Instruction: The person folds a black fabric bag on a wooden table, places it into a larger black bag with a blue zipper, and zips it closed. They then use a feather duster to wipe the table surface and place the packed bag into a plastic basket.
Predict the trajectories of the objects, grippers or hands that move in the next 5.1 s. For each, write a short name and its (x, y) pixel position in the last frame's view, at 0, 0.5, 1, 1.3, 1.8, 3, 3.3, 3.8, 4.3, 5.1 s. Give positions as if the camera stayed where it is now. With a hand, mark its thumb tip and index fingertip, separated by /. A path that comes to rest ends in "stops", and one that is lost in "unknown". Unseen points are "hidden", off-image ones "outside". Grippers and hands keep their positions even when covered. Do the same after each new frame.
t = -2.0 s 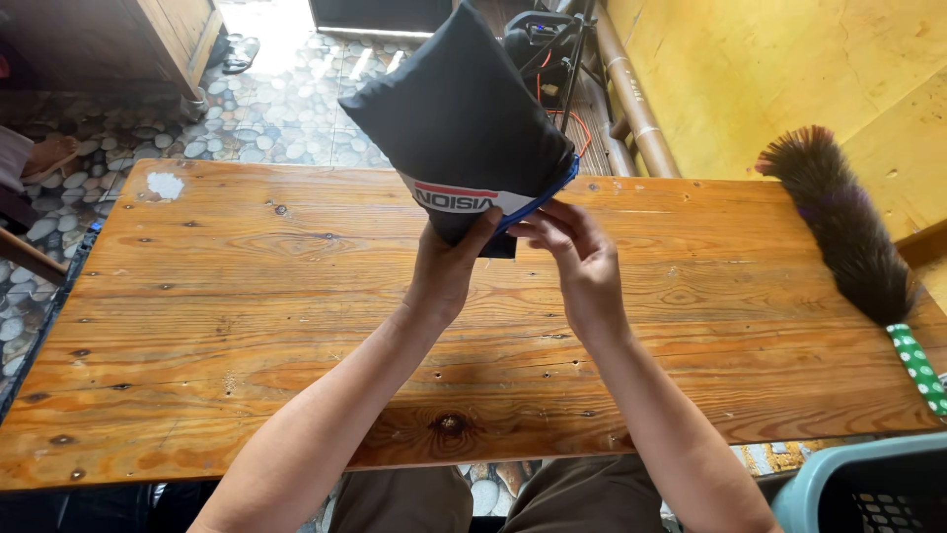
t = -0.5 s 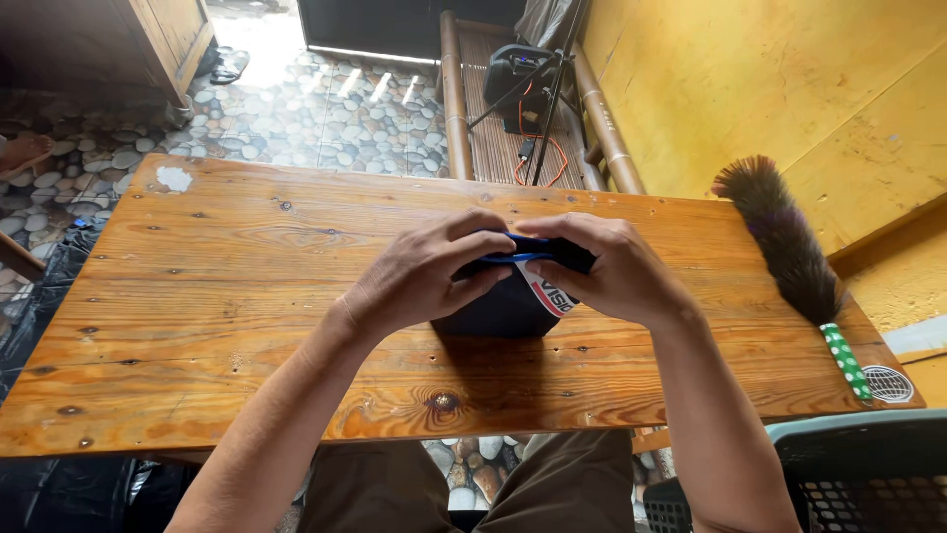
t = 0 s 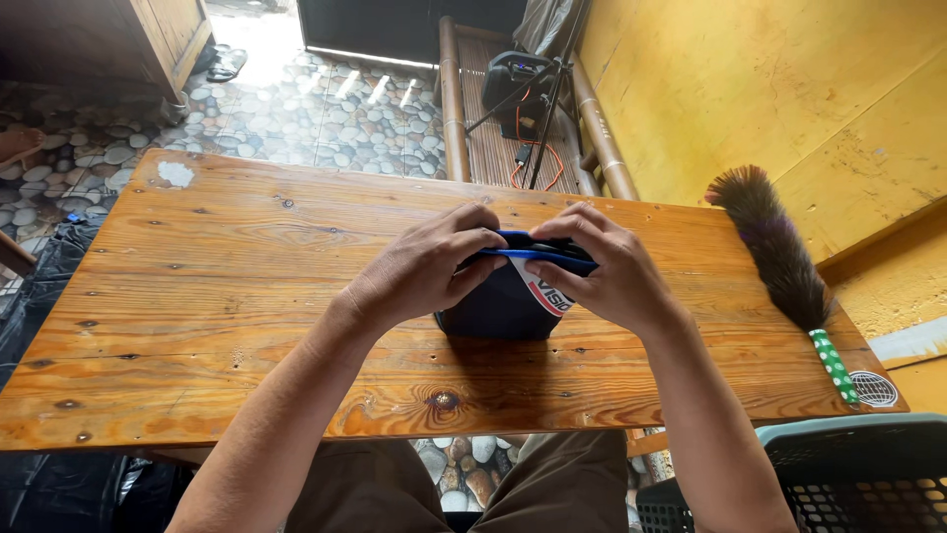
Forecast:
black Vision bag with blue zipper: (506, 292) (501, 292) (501, 295) (498, 297) (491, 297) (482, 300) (481, 304) (482, 306) (489, 314) (499, 314)
left hand: (500, 261)/(499, 251) (498, 258)/(497, 254) (495, 259)/(499, 226) (502, 253)/(505, 241) (499, 260)/(495, 234) (491, 265)/(490, 241) (493, 265)/(491, 238) (496, 262)/(495, 243) (494, 263)/(494, 252) (488, 264)/(473, 213)
right hand: (534, 265)/(535, 237) (529, 254)/(525, 240) (528, 250)/(524, 242) (529, 253)/(525, 245) (514, 261)/(511, 253) (481, 267)/(462, 257) (476, 265)/(469, 262) (467, 258)/(463, 246) (455, 270)/(456, 262) (451, 275)/(444, 274)

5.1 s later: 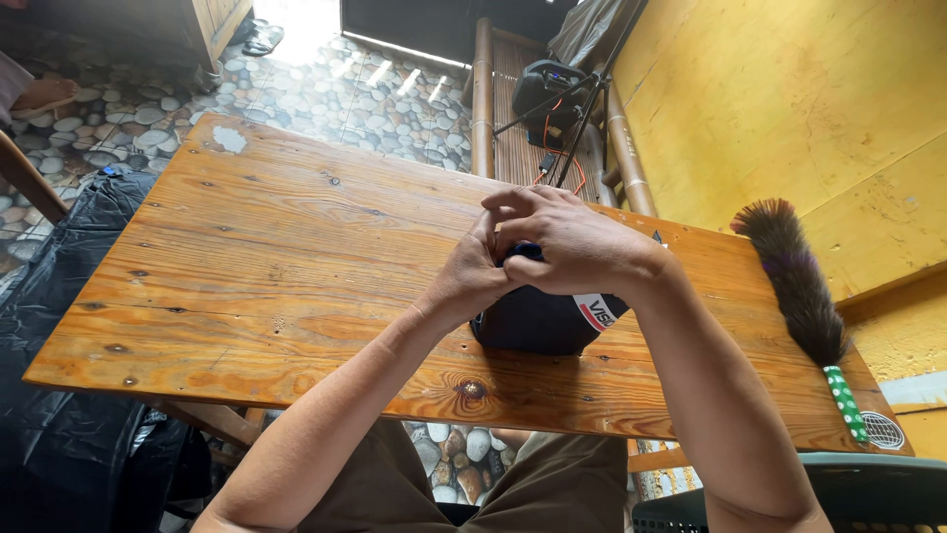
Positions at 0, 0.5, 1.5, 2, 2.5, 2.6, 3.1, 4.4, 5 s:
black Vision bag with blue zipper: (545, 311) (550, 305) (555, 305) (557, 308) (553, 314) (549, 315) (542, 319) (526, 284) (552, 302)
left hand: (538, 261)/(528, 211) (549, 266)/(532, 241) (513, 253)/(513, 245) (515, 247)/(517, 239) (517, 257)/(519, 244) (519, 254)/(520, 242) (520, 251)/(519, 239) (507, 228)/(505, 214) (553, 285)/(558, 253)
right hand: (505, 267)/(496, 266) (512, 240)/(508, 246) (533, 234)/(527, 234) (541, 242)/(531, 230) (545, 265)/(542, 240) (542, 263)/(539, 234) (538, 242)/(528, 231) (568, 278)/(583, 220) (571, 296)/(592, 237)

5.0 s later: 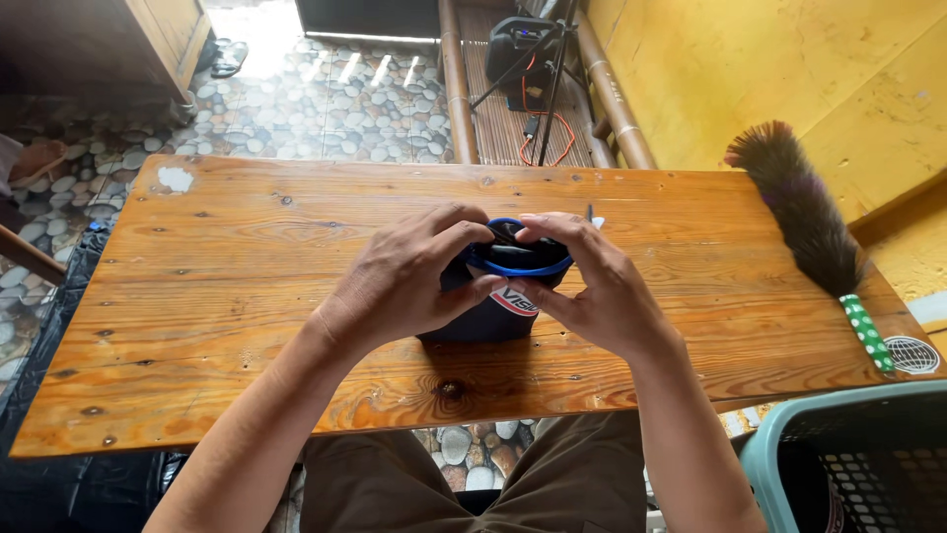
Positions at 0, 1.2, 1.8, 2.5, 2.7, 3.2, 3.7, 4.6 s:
left hand: (492, 279)/(491, 244) (494, 282)/(489, 258) (463, 266)/(466, 256) (468, 262)/(467, 259) (472, 266)/(473, 255) (469, 287)/(465, 271) (490, 279)/(472, 273) (490, 274)/(471, 274)
right hand: (518, 285)/(523, 221) (511, 283)/(510, 263) (508, 285)/(506, 276) (508, 290)/(504, 279) (508, 291)/(504, 277) (510, 292)/(504, 277) (506, 290)/(501, 276) (525, 283)/(526, 272)

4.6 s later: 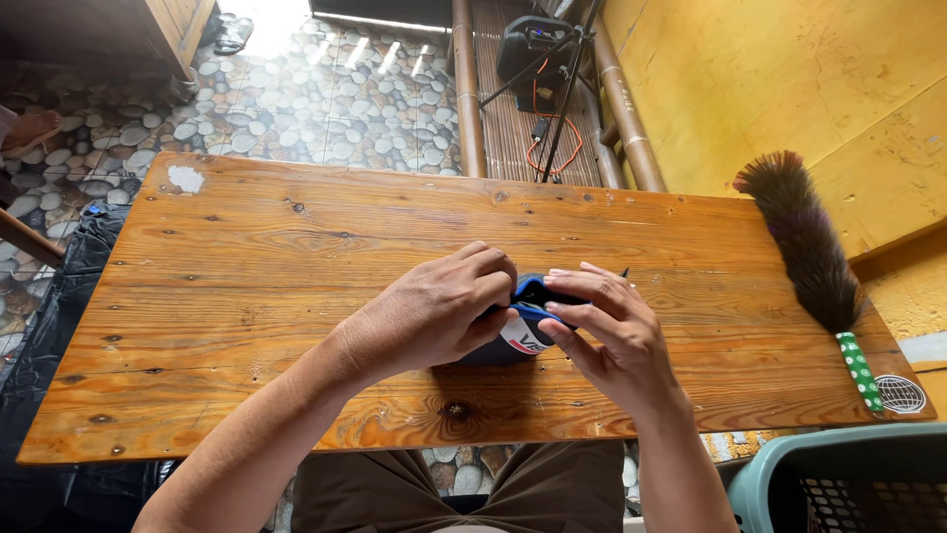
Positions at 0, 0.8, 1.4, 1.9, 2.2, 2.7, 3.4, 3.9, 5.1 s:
black Vision bag with blue zipper: (507, 330) (511, 331) (499, 329) (489, 324) (489, 325) (488, 328) (494, 333) (501, 328) (502, 329)
left hand: (508, 311)/(490, 311) (512, 310)/(518, 288) (494, 309)/(494, 275) (461, 289)/(466, 296) (455, 289)/(467, 299) (473, 284)/(470, 302) (506, 292)/(523, 294) (509, 311)/(500, 284) (518, 311)/(520, 285)
right hand: (542, 323)/(543, 312) (544, 309)/(550, 277) (522, 311)/(524, 297) (523, 308)/(524, 293) (524, 308)/(525, 293) (526, 311)/(524, 286) (534, 309)/(535, 287) (529, 306)/(529, 281) (536, 319)/(536, 307)

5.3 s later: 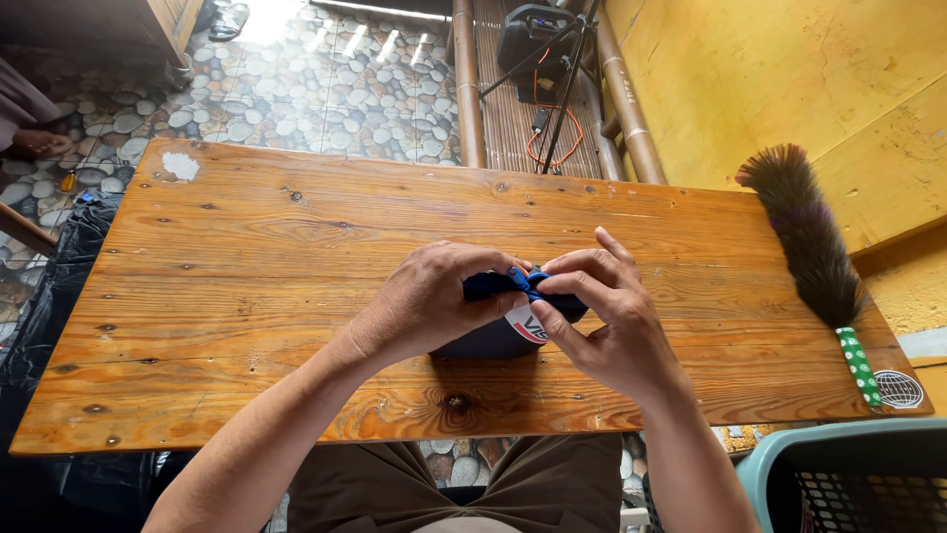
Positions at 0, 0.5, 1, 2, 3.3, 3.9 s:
black Vision bag with blue zipper: (503, 321) (494, 326) (488, 329) (509, 322) (526, 327) (529, 331)
left hand: (519, 303)/(519, 281) (506, 298)/(510, 283) (509, 298)/(510, 283) (512, 294)/(522, 267) (544, 308)/(541, 289) (540, 305)/(540, 279)
right hand: (533, 309)/(537, 295) (505, 282)/(518, 272) (518, 278)/(526, 276) (555, 316)/(562, 285) (565, 309)/(566, 278) (557, 302)/(561, 276)

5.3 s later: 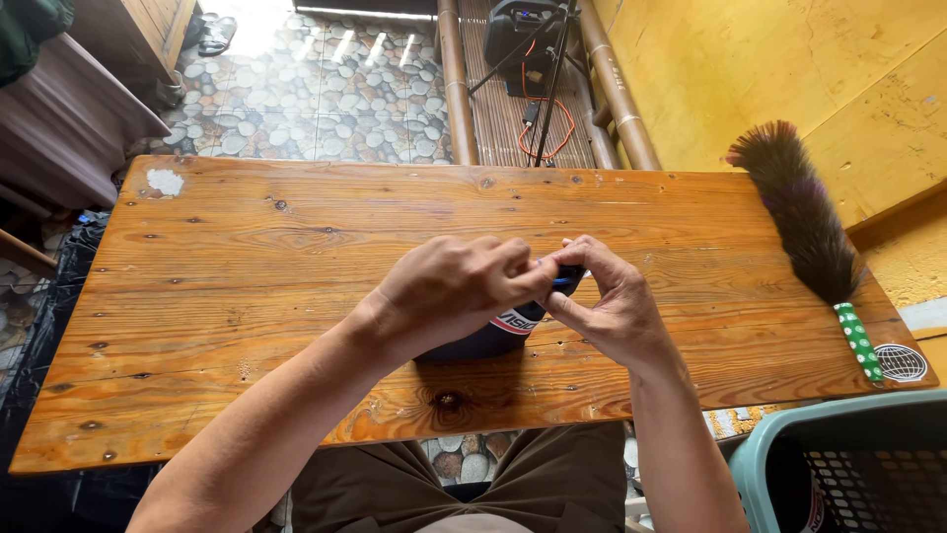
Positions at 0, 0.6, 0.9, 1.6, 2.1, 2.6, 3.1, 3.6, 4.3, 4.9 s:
black Vision bag with blue zipper: (499, 326) (490, 294) (500, 195) (459, 220) (460, 226) (460, 232) (465, 239) stops
feather duster with green dotted handle: (808, 237) (808, 237) (808, 237) (808, 237) (808, 237) (808, 237) (808, 237) (808, 237) (812, 228) (765, 207)
left hand: (517, 272)/(532, 277) (471, 221)/(452, 168) (416, 184)/(426, 194) (405, 177)/(415, 187) (398, 170)/(421, 198) (408, 177)/(416, 205) (416, 178)/(423, 204) (435, 195)/(408, 173) (447, 216)/(428, 182) (432, 209)/(415, 183)
right hand: (536, 294)/(541, 267) (559, 261)/(562, 242) (571, 222)/(577, 214) (498, 207)/(499, 208) (490, 209)/(496, 219) (495, 199)/(500, 224) (517, 190)/(511, 198) (539, 192)/(532, 181) (812, 277)/(849, 267) (783, 263)/(798, 271)

